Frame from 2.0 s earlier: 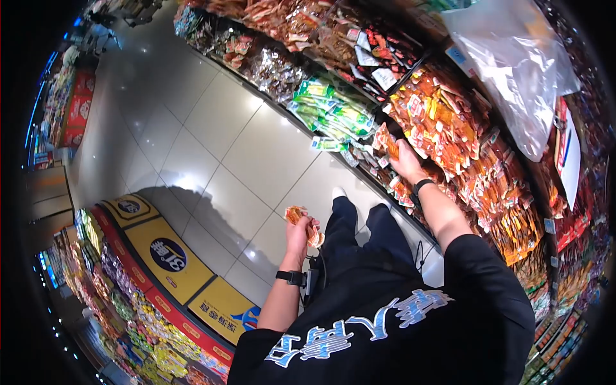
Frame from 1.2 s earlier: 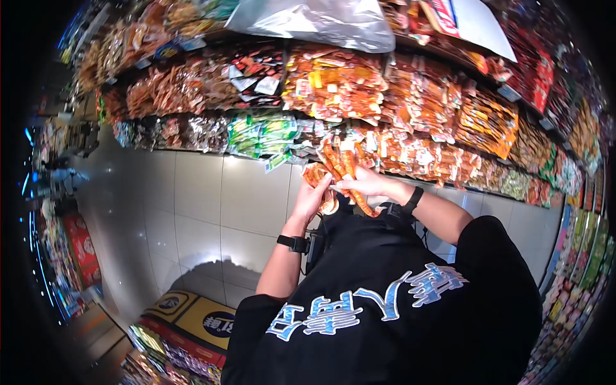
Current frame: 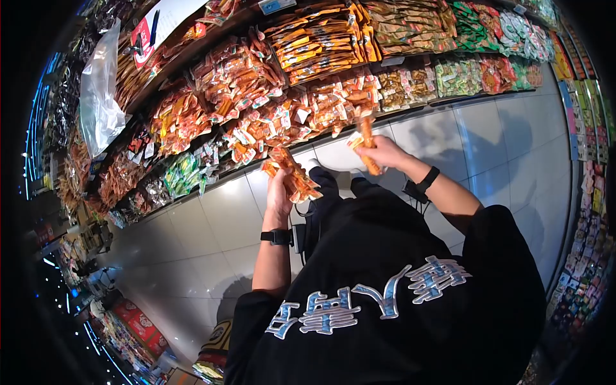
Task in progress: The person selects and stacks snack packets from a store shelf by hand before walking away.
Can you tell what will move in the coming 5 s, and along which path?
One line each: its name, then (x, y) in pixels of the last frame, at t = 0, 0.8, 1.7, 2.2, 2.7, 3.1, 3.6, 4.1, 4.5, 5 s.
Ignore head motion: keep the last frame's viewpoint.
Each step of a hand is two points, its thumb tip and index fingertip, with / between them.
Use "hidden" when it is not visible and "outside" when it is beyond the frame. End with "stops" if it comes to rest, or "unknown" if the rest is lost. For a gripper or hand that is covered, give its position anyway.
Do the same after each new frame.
bunch of orange snack packets: (290, 175) (233, 184) (304, 177) (314, 187) (317, 187) (320, 187) (321, 187) (321, 182) (328, 163) (340, 185)
long orange snack packet: (368, 144) (338, 98) (369, 109) (367, 110) (366, 113) (363, 115) (366, 115) (366, 117) hidden hidden
left hand: (287, 170)/(294, 163) (232, 181)/(236, 175) (301, 172)/(302, 168) (309, 181)/(312, 178) (317, 182)/(314, 179) (318, 183)/(317, 179) (320, 183)/(317, 180) (322, 177)/(320, 174) (333, 155)/(326, 152) (350, 174)/(338, 168)
right hand: (358, 151)/(364, 154) (335, 91)/(333, 96) (375, 107)/(372, 106) (377, 102)/(379, 102) (373, 106)/(381, 107) (371, 107)/(374, 109) (371, 107)/(377, 114) (376, 108)/(377, 108) (345, 118)/(345, 124) (336, 169)/(338, 171)

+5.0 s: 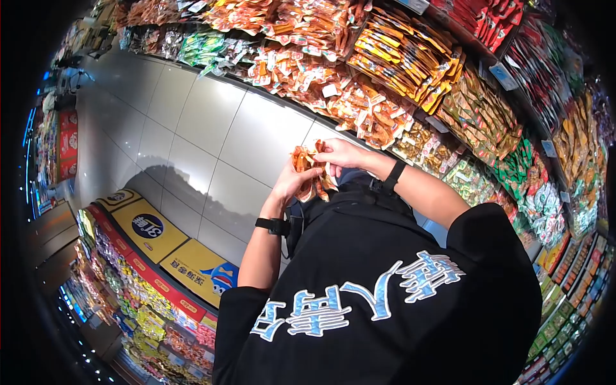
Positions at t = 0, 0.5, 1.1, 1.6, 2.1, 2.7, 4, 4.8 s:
bunch of orange snack packets: (306, 171) (275, 218) (266, 210) (281, 178) (266, 166) (245, 147) (387, 123) hidden
orange snack packet with clear edges: (321, 166) (302, 208) (389, 119) (382, 125) (384, 125) hidden hidden hidden
left hand: (321, 171)/(317, 157) (287, 217)/(284, 205) (278, 206)/(276, 199) (292, 172)/(291, 167) (277, 158)/(277, 158) (249, 159)/(258, 153) (292, 142)/(296, 143) (217, 222)/(219, 221)
right hand: (315, 156)/(315, 159) (301, 200)/(304, 201) (394, 123)/(393, 125) (390, 122)/(381, 137) (395, 123)/(385, 143) (248, 152)/(245, 126) (399, 109)/(402, 115) (348, 227)/(350, 230)

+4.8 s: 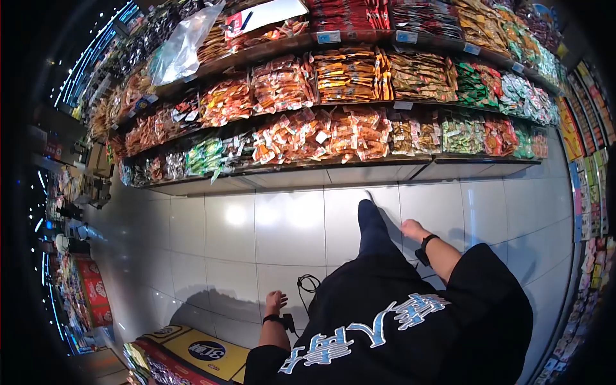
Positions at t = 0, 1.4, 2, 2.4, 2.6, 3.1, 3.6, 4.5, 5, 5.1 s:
left hand: (279, 291)/(281, 291) (282, 287)/(286, 286) (271, 248)/(274, 248) (232, 218)/(236, 219) (225, 188)/(228, 190) (250, 156)/(253, 159) (228, 164)/(231, 166) (216, 264)/(219, 266) (216, 262)/(220, 265) (218, 259)/(219, 265)
right hand: (399, 229)/(402, 231) (415, 222)/(417, 226) (398, 181)/(399, 183) (367, 172)/(368, 176) (341, 175)/(343, 179) (354, 201)/(358, 204) (364, 202)/(364, 207) (468, 274)/(468, 278) (468, 276)/(467, 281) (465, 268)/(466, 275)

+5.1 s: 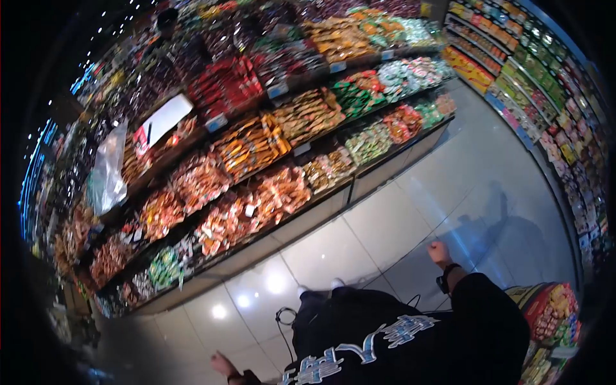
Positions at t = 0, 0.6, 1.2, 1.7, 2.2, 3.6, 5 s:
left hand: (216, 349)/(221, 354) (288, 359)/(291, 337) (316, 368)/(312, 333) (322, 369)/(318, 331) (326, 368)/(324, 328) unknown
right hand: (427, 246)/(432, 251) (403, 303)/(364, 298) (405, 315)/(361, 309) (389, 311)/(354, 307) (392, 310)/(348, 308) (394, 305)/(355, 305) (394, 299)/(354, 298)

